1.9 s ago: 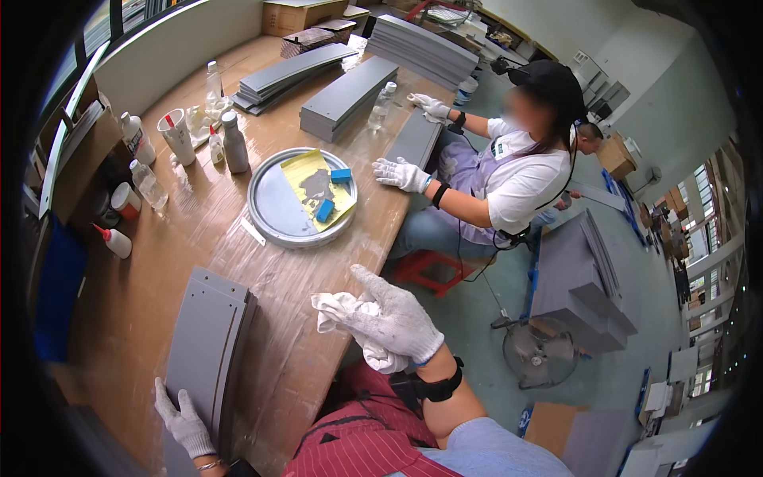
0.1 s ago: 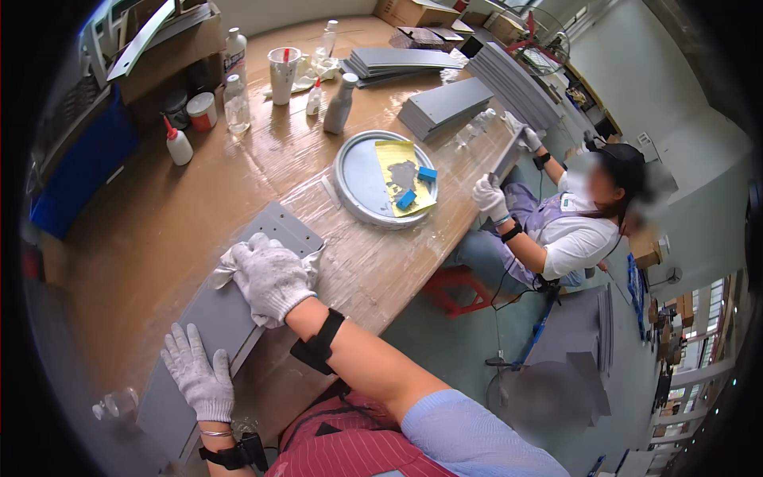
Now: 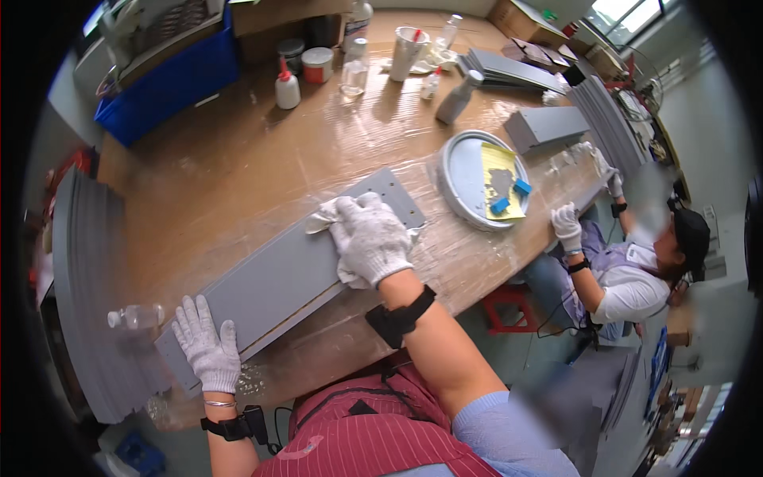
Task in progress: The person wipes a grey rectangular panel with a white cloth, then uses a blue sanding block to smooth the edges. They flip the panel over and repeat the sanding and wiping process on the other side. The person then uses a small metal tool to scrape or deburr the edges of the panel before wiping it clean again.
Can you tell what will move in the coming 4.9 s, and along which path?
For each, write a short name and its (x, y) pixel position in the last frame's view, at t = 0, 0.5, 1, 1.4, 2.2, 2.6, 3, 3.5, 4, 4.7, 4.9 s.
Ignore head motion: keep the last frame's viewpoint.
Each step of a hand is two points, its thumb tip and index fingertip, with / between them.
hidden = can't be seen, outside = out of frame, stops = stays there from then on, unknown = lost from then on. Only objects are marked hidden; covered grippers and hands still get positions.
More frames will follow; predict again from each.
grey panel with drilled holes: (286, 280) (236, 320) (283, 292) (288, 296) (285, 293) (282, 298) (288, 296) (238, 316) (230, 313) (227, 323) (220, 327)
white cloth: (340, 236) (266, 297) (337, 257) (358, 252) (357, 250) (355, 251) (361, 248) (219, 348) (225, 328) (198, 333) (204, 367)
clear plastic bottle with white cap: (137, 317) (137, 317) (137, 317) (133, 326) (192, 425) (128, 356) (146, 348) stops
left hand: (225, 324)/(198, 298) (211, 387)/(195, 368) (175, 349)/(147, 335) (155, 314)/(138, 308) (210, 405)/(224, 399) (151, 347)/(132, 335) (173, 353)/(157, 344) (210, 385)/(211, 370) stops
right hand: (338, 223)/(345, 212) (246, 286)/(246, 271) (328, 235)/(330, 217) (350, 224)/(351, 205) (351, 223)/(351, 205) (349, 227)/(346, 208) (353, 221)/(355, 204) (206, 379)/(187, 365) (209, 328)/(204, 315) (179, 349)/(174, 338) (193, 366)/(187, 356)

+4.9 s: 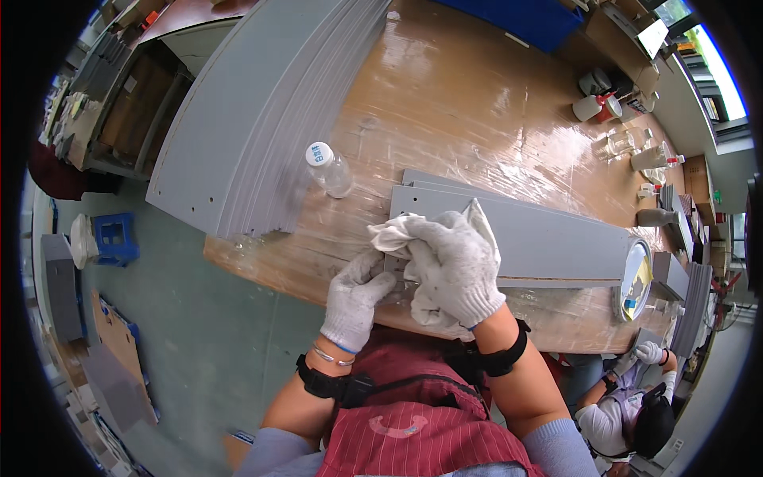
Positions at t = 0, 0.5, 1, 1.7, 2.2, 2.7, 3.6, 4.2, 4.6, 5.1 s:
grey panel with drilled holes: (525, 243) (522, 244) (529, 241) (537, 244) (563, 248) (545, 248) (557, 253) (573, 255) (576, 251) (567, 254)
white cloth: (435, 256) (444, 294) (462, 251) (619, 277) (614, 269) (595, 252) (603, 295) (620, 304) (616, 263) (620, 342)
left hand: (390, 275)/(391, 251) (334, 244)/(388, 248) (385, 259)/(376, 230) (376, 257)/(352, 219) (474, 235)/(467, 195) (472, 233)/(464, 194) (498, 313)/(539, 240) (535, 295)/(563, 236) (551, 295)/(570, 238) (544, 292)/(569, 236)
right hand: (417, 245)/(415, 228) (407, 335)/(400, 327) (409, 245)/(407, 224) (627, 260)/(629, 250) (623, 259)/(623, 253) (582, 241)/(583, 229) (612, 279)/(610, 271) (627, 295)/(628, 287) (624, 242)/(621, 242) (629, 331)/(622, 329)

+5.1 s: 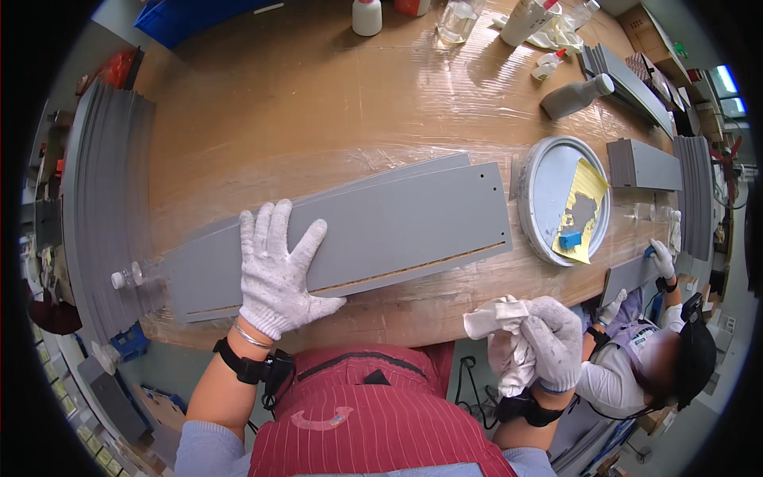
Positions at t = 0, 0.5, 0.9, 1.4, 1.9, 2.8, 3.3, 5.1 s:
grey panel with drilled holes: (352, 238) (299, 246) (277, 256) (289, 261) (346, 242) (314, 252) (277, 281) (333, 243)
white cloth: (507, 340) (493, 206) (257, 254) (339, 236) (550, 226) (507, 268) (545, 256) (563, 226)
left hand: (334, 298)/(319, 224) (235, 294)/(204, 262) (213, 307)/(188, 279) (203, 307)/(181, 280) (196, 307)/(178, 279) (209, 318)/(185, 290) (165, 328)/(151, 315) (178, 297)/(184, 276)
right hand: (523, 320)/(514, 314) (490, 188)/(496, 163) (195, 264)/(192, 244) (312, 240)/(322, 212) (562, 208)/(568, 197) (515, 231)/(513, 215) (560, 206)/(553, 192) (597, 219)/(603, 192)

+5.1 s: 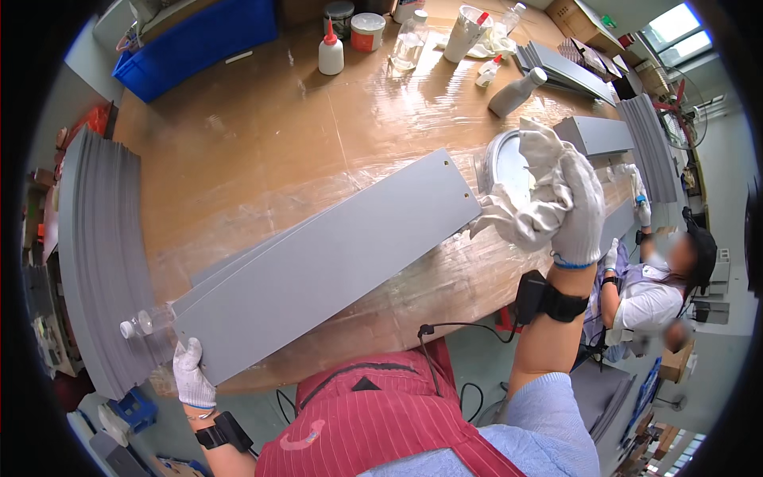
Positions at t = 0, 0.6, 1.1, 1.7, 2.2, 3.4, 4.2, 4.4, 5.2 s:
grey panel with drilled holes: (334, 262) (313, 268) (322, 271) (277, 295) (302, 284) (310, 268) (314, 278) (319, 276) (331, 257)
white cloth: (531, 197) (370, 254) (529, 255) (317, 267) (321, 359) (475, 232) stops
blue sanding block: (537, 216) (537, 216) (537, 216) (537, 216) (537, 216) (548, 216) (551, 213) (548, 215) (571, 215)
left hand: (193, 337)/(194, 318) (194, 337)/(196, 318) (197, 333)/(202, 316) (171, 321)/(205, 303) (201, 332)/(209, 307) (162, 330)/(181, 325) (158, 334)/(177, 329) (159, 334)/(177, 329) (177, 321)/(195, 310)
right hand: (554, 177)/(553, 156) (315, 238)/(314, 215) (561, 214)/(555, 211) (304, 266)/(309, 220) (342, 369)/(330, 360) (536, 222)/(552, 212) (550, 215)/(562, 205) (548, 217)/(561, 207) (583, 223)/(569, 214)

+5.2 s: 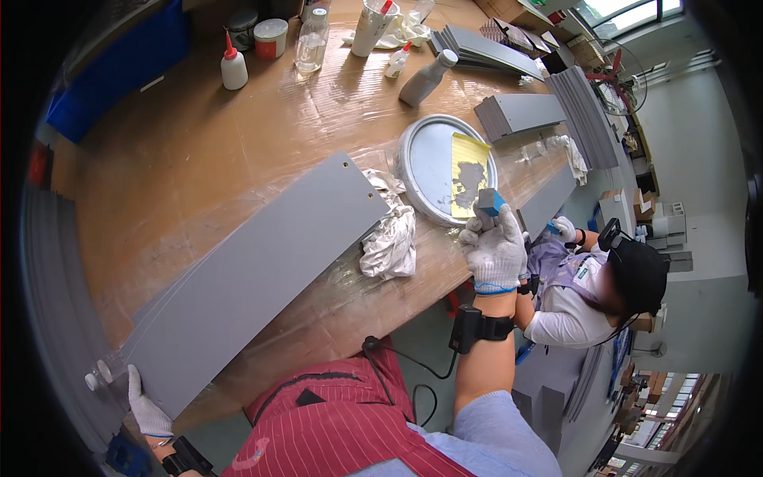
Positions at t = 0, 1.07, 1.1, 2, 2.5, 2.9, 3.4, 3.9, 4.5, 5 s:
grey panel with drilled holes: (256, 277) (163, 377) (160, 380) (141, 376) (150, 371) (166, 357) (169, 353) (187, 341) (241, 302) (271, 286)
blue sanding block: (490, 202) hidden hidden hidden hidden hidden (81, 394) (94, 354) (131, 279) (349, 118)
left hand: (130, 363)/(143, 350) (114, 386)/(142, 356) (113, 387)/(142, 356) (113, 375)/(130, 352) (110, 370)/(139, 345) (155, 370)/(150, 348) (158, 370)/(150, 342) (158, 371)/(151, 347) (153, 380)/(143, 354) (148, 385)/(136, 357)
right hand: (506, 207)/(490, 200) (116, 378)/(85, 349) (116, 377)/(86, 351) (133, 408)/(106, 399) (190, 458)/(161, 445) (112, 356)/(93, 325) (124, 340)/(111, 313) (162, 300)/(154, 269) (182, 270)/(175, 242) (370, 127)/(375, 109)

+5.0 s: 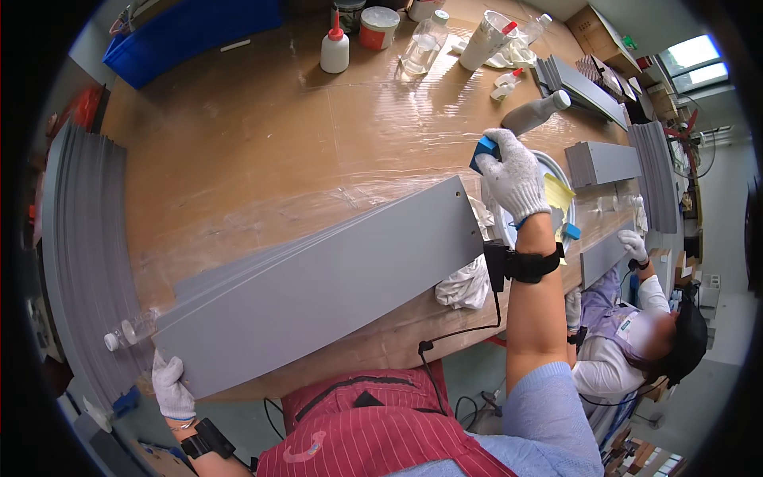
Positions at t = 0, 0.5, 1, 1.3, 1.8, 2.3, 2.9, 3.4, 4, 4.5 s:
grey panel with drilled holes: (334, 286) (330, 288) (322, 286) (319, 280) (309, 271) (279, 245) (301, 249) (308, 266) (276, 311) (242, 336)
blue sanding block: (484, 154) (452, 152) (460, 160) (467, 159) (500, 263) (489, 252) (422, 307) (335, 352) (232, 398) (209, 409)
left hand: (177, 360)/(169, 328) (170, 360)/(162, 330) (168, 359)/(165, 332) (164, 358)/(159, 331) (158, 355)/(153, 332) (147, 341)/(130, 319) (156, 341)/(155, 323) (168, 342)/(169, 322) (178, 341)/(184, 320) (182, 342)/(191, 326)
right hand: (481, 154)/(488, 135) (451, 160)/(456, 134) (462, 163)/(464, 149) (469, 158)/(472, 142) (498, 268)/(508, 247) (493, 254)/(498, 244) (408, 315)/(435, 298) (325, 356)/(342, 345) (237, 402)/(229, 394) (218, 414)/(201, 408)

